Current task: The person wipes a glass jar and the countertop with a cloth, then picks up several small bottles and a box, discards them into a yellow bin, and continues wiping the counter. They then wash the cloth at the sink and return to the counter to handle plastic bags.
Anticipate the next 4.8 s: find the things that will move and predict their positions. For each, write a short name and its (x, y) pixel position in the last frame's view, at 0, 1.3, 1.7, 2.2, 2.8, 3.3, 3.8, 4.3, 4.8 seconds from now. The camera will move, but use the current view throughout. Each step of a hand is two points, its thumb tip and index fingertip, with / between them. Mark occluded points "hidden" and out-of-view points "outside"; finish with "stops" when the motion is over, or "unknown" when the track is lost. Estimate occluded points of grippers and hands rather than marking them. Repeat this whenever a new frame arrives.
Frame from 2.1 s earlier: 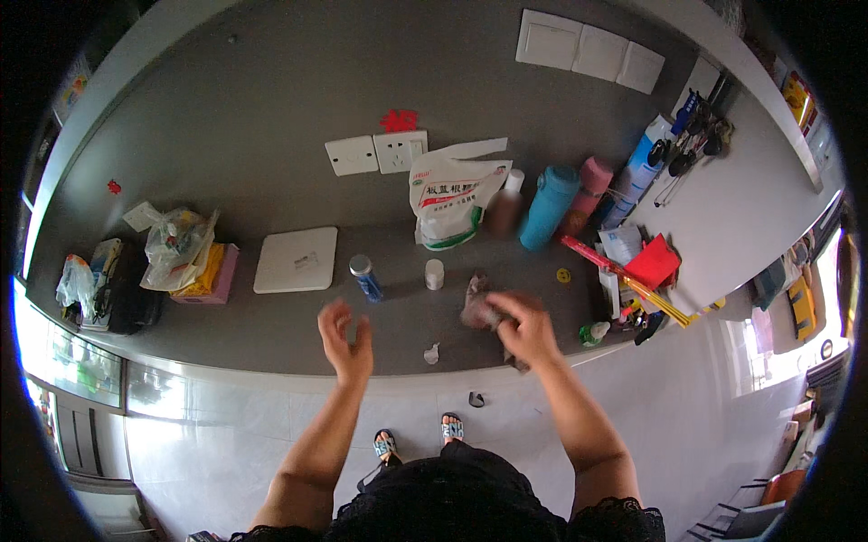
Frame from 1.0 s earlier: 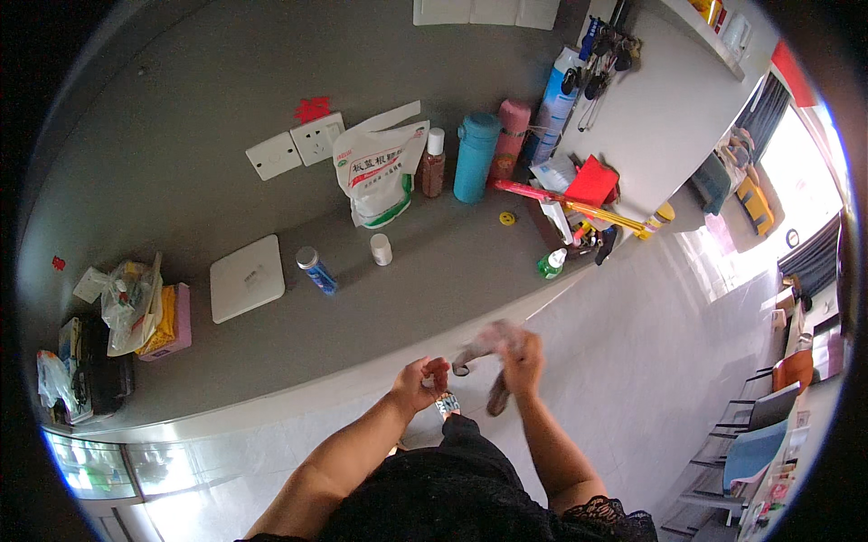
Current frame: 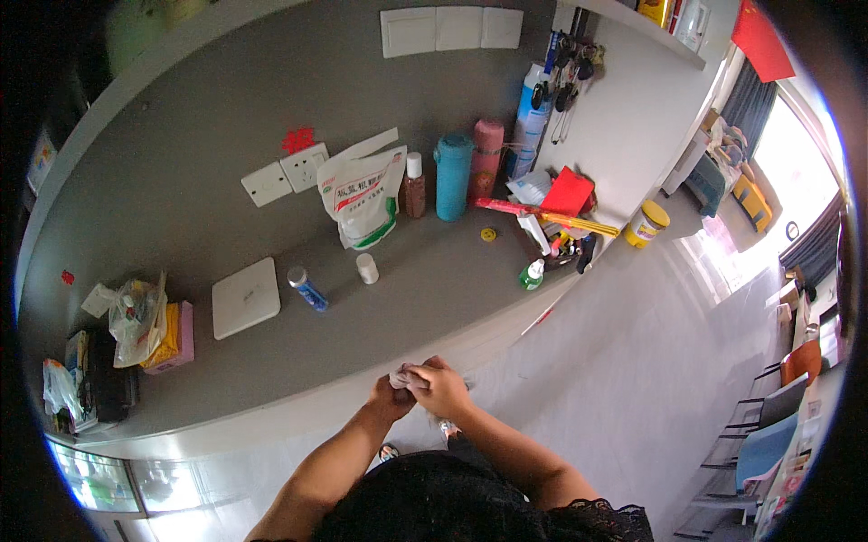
pinkish-grey cloth: (406, 379) (382, 315) (415, 268) (410, 284) (317, 341) (306, 328) (251, 384) (257, 391) (259, 289)
small white bottle: (366, 268) (366, 268) (366, 268) (358, 310) (330, 354) (308, 368) (286, 366) (262, 363) hidden
left hand: (392, 371)/(401, 371) (331, 342)/(330, 355) (380, 293)/(361, 290) (355, 311)/(376, 308) (349, 360)/(328, 343) (323, 376)/(299, 352) (285, 373)/(250, 341) (281, 382)/(243, 351) (135, 11)/(94, 76)
right hand: (410, 381)/(407, 366) (403, 333)/(387, 318) (426, 275)/(422, 258) (419, 294)/(418, 275) (358, 347)/(328, 333) (343, 353)/(303, 345) (301, 402)/(266, 403) (307, 387)/(272, 379) (280, 301)/(274, 269)

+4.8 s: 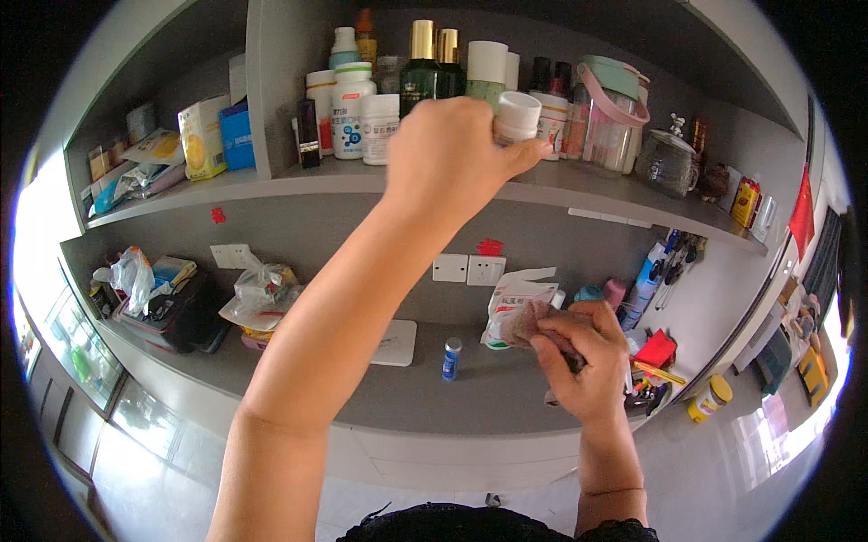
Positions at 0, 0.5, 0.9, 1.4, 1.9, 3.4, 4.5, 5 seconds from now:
pinkish-grey cloth: (536, 329) (547, 358) (529, 359) (489, 383) (511, 327) (526, 222) (548, 260) (572, 364)
small white bottle: (517, 119) (511, 136) (523, 133) stops
blue tube with grey cap: (450, 359) (450, 359) (450, 359) (450, 359) (450, 359) (465, 91) (455, 93) (488, 167)
left hand: (548, 156)/(476, 144) (519, 158)/(473, 149) (518, 133)/(487, 125) (460, 387)/(449, 382) (457, 356)/(433, 339) (505, 112)/(439, 115) (476, 138)/(424, 141) (488, 231)/(446, 249)
right hand: (543, 339)/(554, 323) (552, 375)/(563, 354) (541, 373)/(550, 358) (498, 375)/(504, 378) (518, 332)/(527, 312) (528, 187)/(523, 143) (560, 235)/(564, 202) (582, 348)/(586, 337)

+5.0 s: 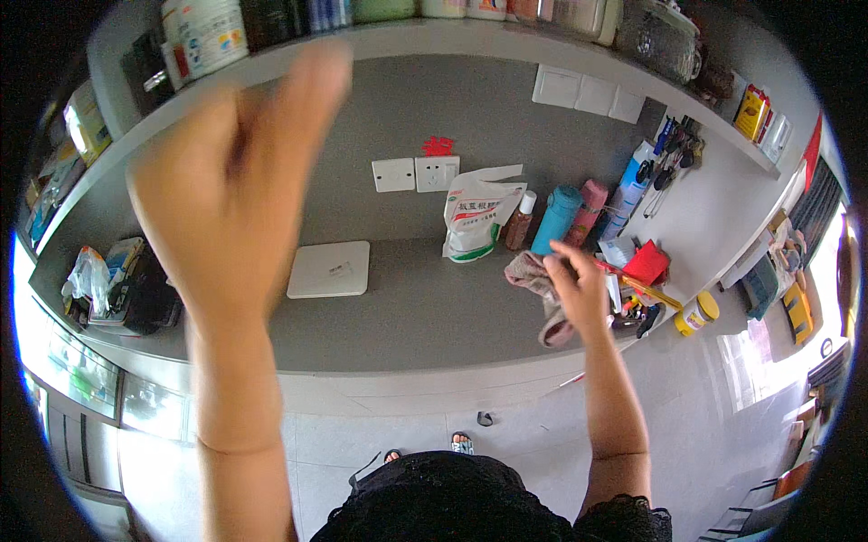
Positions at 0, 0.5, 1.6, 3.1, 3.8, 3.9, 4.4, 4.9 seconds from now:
pinkish-grey cloth: (534, 280) (453, 286) (252, 326) (190, 333) (394, 351) (410, 343) (173, 349) (141, 367)
small whitish scrap: hidden hidden (279, 408) (199, 402) (235, 409) (239, 409) (180, 406) (168, 412)
left hand: (340, 108)/(291, 155) (402, 391)/(410, 404) (275, 386)/(285, 385) (197, 383)/(202, 385) (238, 393)/(241, 397) (237, 392)/(239, 396) (176, 390)/(180, 388) (163, 397)/(167, 394)
right hand: (545, 260)/(550, 246) (461, 300)/(463, 282) (265, 333)/(256, 321) (197, 341)/(189, 330) (402, 357)/(402, 344) (405, 342)/(407, 331) (182, 359)/(175, 347) (146, 367)/(141, 363)

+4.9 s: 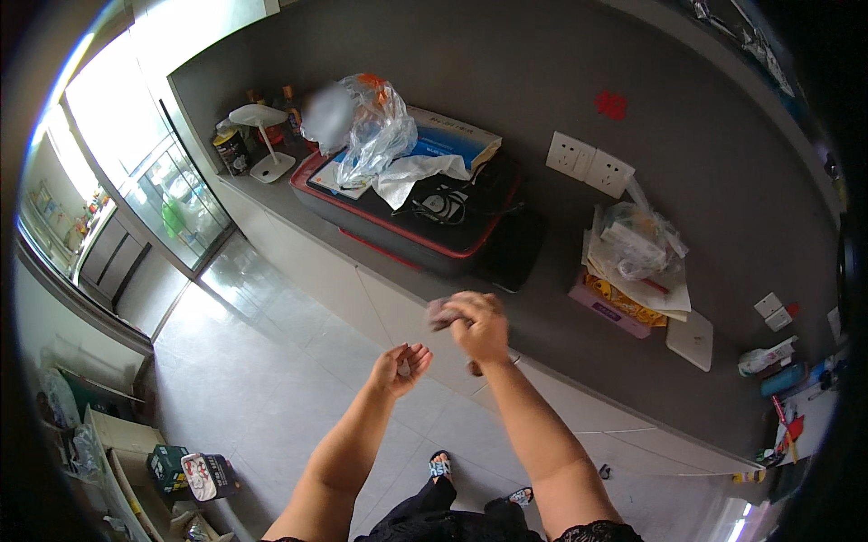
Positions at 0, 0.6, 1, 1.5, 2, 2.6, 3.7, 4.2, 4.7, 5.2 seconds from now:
pinkish-grey cloth: (445, 314) (481, 395) (531, 399) (668, 373) (717, 409) (765, 411) (740, 486) (759, 472) (756, 461) (757, 451)
small green bottle with white cap: (765, 455) (765, 455) (765, 455) (765, 455) (765, 455) (765, 455) (765, 455) (756, 459) (753, 419) (761, 424)
small whitish scrap: (404, 367) (445, 372) (481, 388) (520, 413) (568, 426) (660, 455) hidden hidden hidden hidden
left hand: (405, 343)/(419, 345) (450, 349)/(463, 354) (488, 366)/(498, 371) (532, 394)/(542, 402) (583, 409)/(590, 417) (669, 439)/(672, 446) (754, 460)/(746, 449) (748, 466)/(751, 451) (747, 429)/(742, 413) (727, 466)/(723, 463)
right hand: (459, 320)/(449, 309) (505, 385)/(494, 380) (558, 396)/(549, 390) (648, 391)/(664, 379) (705, 423)/(713, 414) (758, 420)/(763, 415) (735, 495)/(741, 488) (752, 484)/(760, 474) (749, 471)/(755, 464) (751, 464)/(758, 454)

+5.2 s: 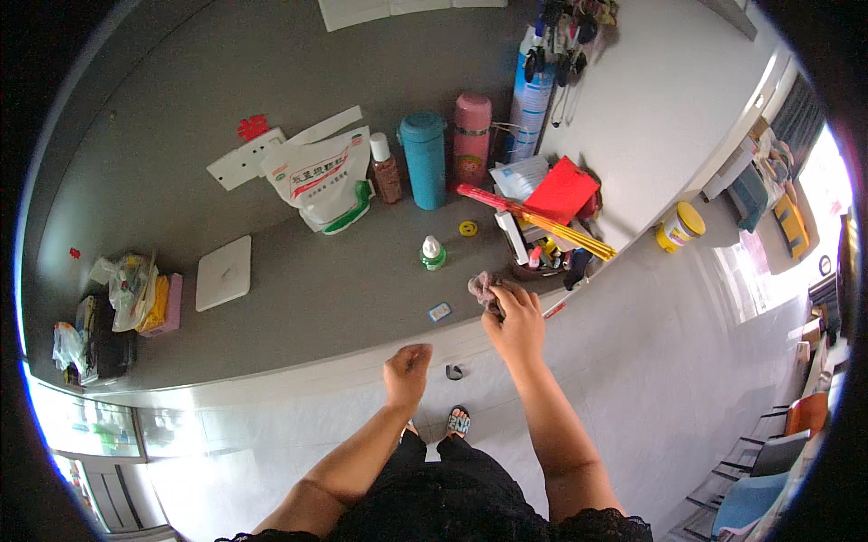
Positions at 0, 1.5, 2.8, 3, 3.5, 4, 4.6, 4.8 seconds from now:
pinkish-grey cloth: (484, 289) (493, 280) (220, 356) (216, 381) (237, 337) (173, 352) (153, 361) (165, 341)
flat pink box: (170, 309) (170, 309) (170, 309) (170, 309) (170, 309) (158, 329) (136, 341) (136, 341)
thin toothpick-like stick: hidden hidden hidden hidden hidden hidden (152, 396) (159, 413)
left hand: (430, 347)/(423, 344) (398, 343)/(407, 345) (259, 385)/(265, 391) (249, 386)/(255, 393) (218, 387)/(225, 389) (179, 411)/(184, 413) (144, 388)/(152, 385) (140, 370)/(147, 363)
right hand: (492, 313)/(497, 290) (487, 304)/(488, 286) (233, 371)/(223, 359) (227, 384)/(218, 372) (244, 349)/(240, 333) (178, 358)/(174, 348) (155, 363)/(155, 353) (165, 344)/(168, 330)

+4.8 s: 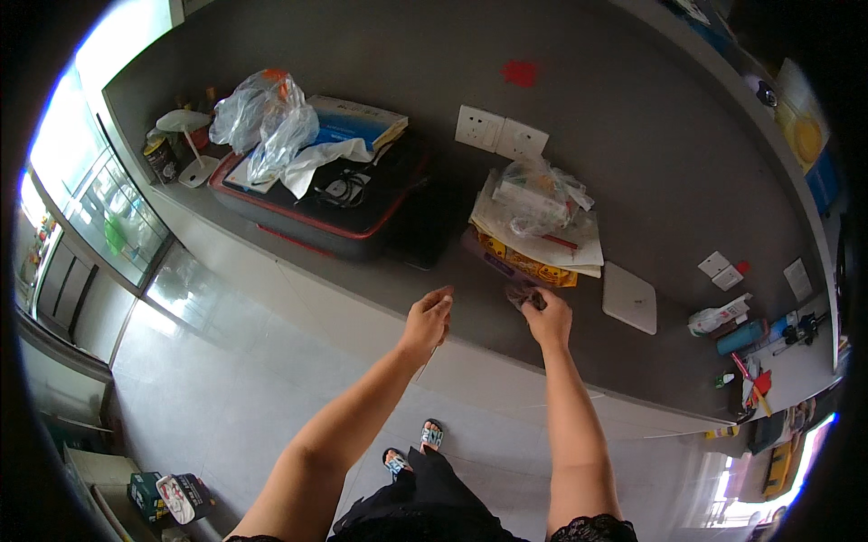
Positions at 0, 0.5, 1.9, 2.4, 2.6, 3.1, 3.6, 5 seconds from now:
pinkish-grey cloth: (521, 294) (551, 299) (249, 240) (207, 205) (256, 164) (225, 185) (298, 163) (207, 196)
flat pink box: (499, 260) (516, 265) (493, 261) (493, 261) hidden hidden hidden hidden
thin toothpick-like stick: (423, 366) hidden hidden (187, 225) (191, 220) hidden hidden (190, 222)
left hand: (450, 295)/(454, 290) (471, 259)/(472, 254) (226, 341)/(231, 344) (201, 222)/(209, 218) (201, 215)/(209, 214) (187, 216)/(197, 217) (191, 211)/(202, 212) (187, 216)/(194, 220)
right hand: (529, 301)/(536, 288) (555, 313)/(561, 300) (256, 254)/(253, 238) (213, 210)/(215, 197) (254, 175)/(255, 156) (228, 193)/(234, 182) (290, 168)/(298, 152) (212, 206)/(208, 194)

